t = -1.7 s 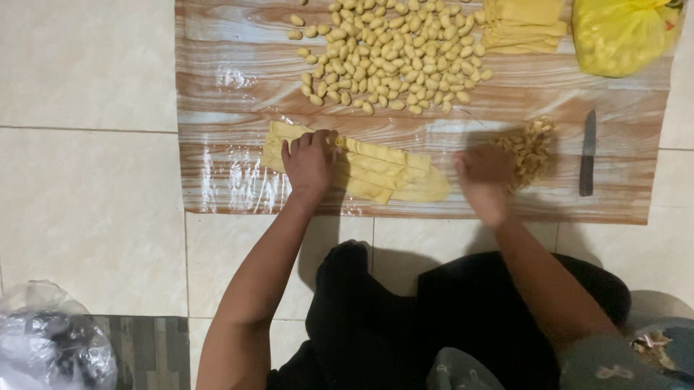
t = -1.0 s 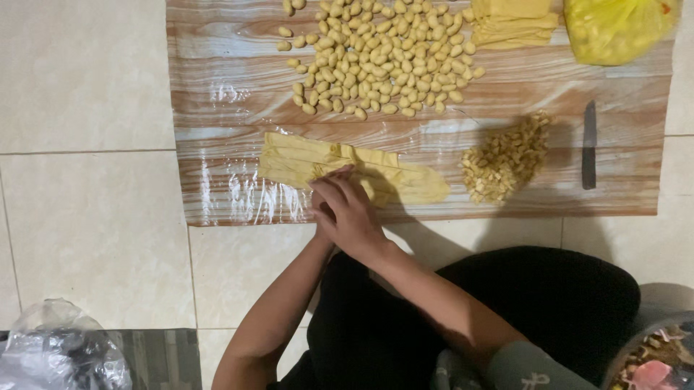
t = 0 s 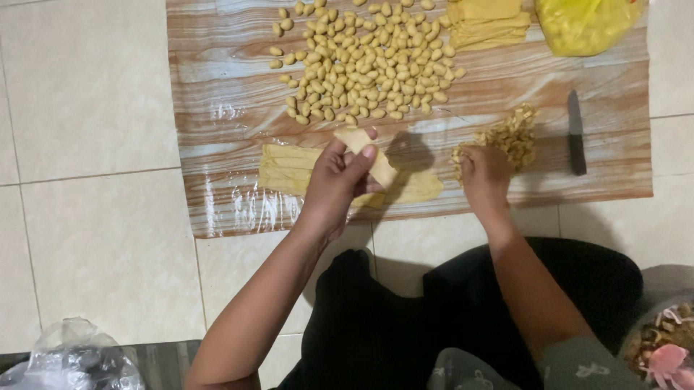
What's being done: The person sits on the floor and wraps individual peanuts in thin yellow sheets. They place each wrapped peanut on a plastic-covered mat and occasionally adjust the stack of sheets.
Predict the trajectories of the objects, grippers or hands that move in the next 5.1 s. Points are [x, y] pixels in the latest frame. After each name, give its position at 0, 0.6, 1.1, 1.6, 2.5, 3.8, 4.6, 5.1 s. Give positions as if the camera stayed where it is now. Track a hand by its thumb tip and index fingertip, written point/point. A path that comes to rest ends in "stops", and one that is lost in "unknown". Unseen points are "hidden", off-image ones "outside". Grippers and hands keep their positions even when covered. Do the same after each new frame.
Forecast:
thin yellow dough strip: [367, 155] [399, 187] [384, 166] [392, 182] [389, 181] hidden hidden hidden
small peanut piece: hidden hidden hidden hidden hidden hidden [433, 157] [422, 175]
left hand: [371, 147]/[377, 138] [404, 200]/[395, 186] [399, 180]/[389, 163] [388, 180]/[393, 174] [387, 178]/[381, 156] [370, 194]/[367, 193] [373, 202]/[364, 185] [369, 192]/[360, 178]
right hand: [463, 159]/[462, 152] [447, 160]/[446, 157] [401, 175]/[400, 168] [391, 191]/[392, 171] [390, 192]/[384, 167] [464, 151]/[459, 142] [432, 159]/[435, 153] [424, 179]/[422, 171]

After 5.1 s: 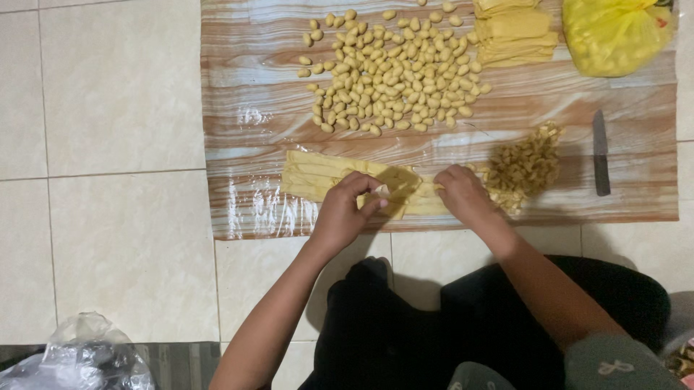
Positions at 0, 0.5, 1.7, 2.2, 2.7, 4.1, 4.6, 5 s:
thin yellow dough strip: [380, 192] [389, 180] [392, 194] [392, 198] [391, 199] hidden hidden hidden
thin yellow dough strip: hidden hidden hidden hidden hidden [377, 197] [394, 198] [382, 185]
small peanut piece: [438, 187] [396, 186] hidden hidden hidden hidden hidden hidden
left hand: [385, 204]/[376, 189] [401, 187]/[394, 171] [400, 208]/[400, 183] [395, 196]/[388, 175] [391, 202]/[394, 188] [382, 201]/[377, 198] [399, 208]/[389, 193] [389, 196]/[383, 180]
right hand: [440, 192]/[438, 183] [402, 178]/[403, 170] [397, 196]/[398, 176] [387, 216]/[393, 191] [399, 200]/[402, 189] [474, 166]/[475, 160] [419, 178]/[424, 169] [384, 193]/[392, 169]

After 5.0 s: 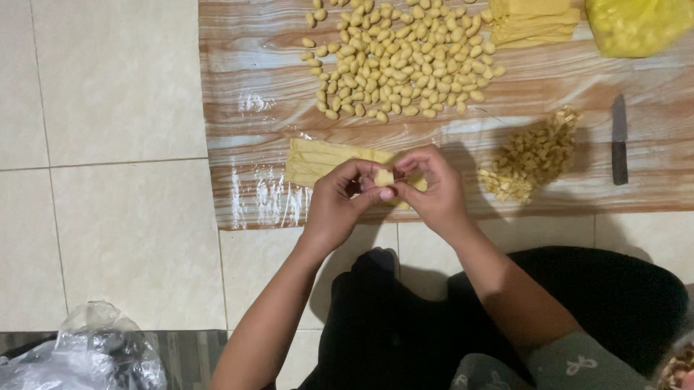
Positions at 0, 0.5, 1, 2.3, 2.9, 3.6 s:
thin yellow dough strip: [384, 178] [381, 192] [382, 181] hidden hidden hidden
thin yellow dough strip: hidden hidden hidden [391, 181] [362, 169] [364, 156]
left hand: [391, 190]/[385, 172] [377, 181]/[373, 179] [385, 186]/[387, 164] [391, 205]/[389, 198] [369, 178]/[370, 171] [379, 169]/[361, 147]
right hand: [386, 186]/[395, 161] [383, 205]/[383, 178] [390, 191]/[388, 165] [403, 182]/[399, 169] [477, 159]/[478, 153] [386, 181]/[386, 168]

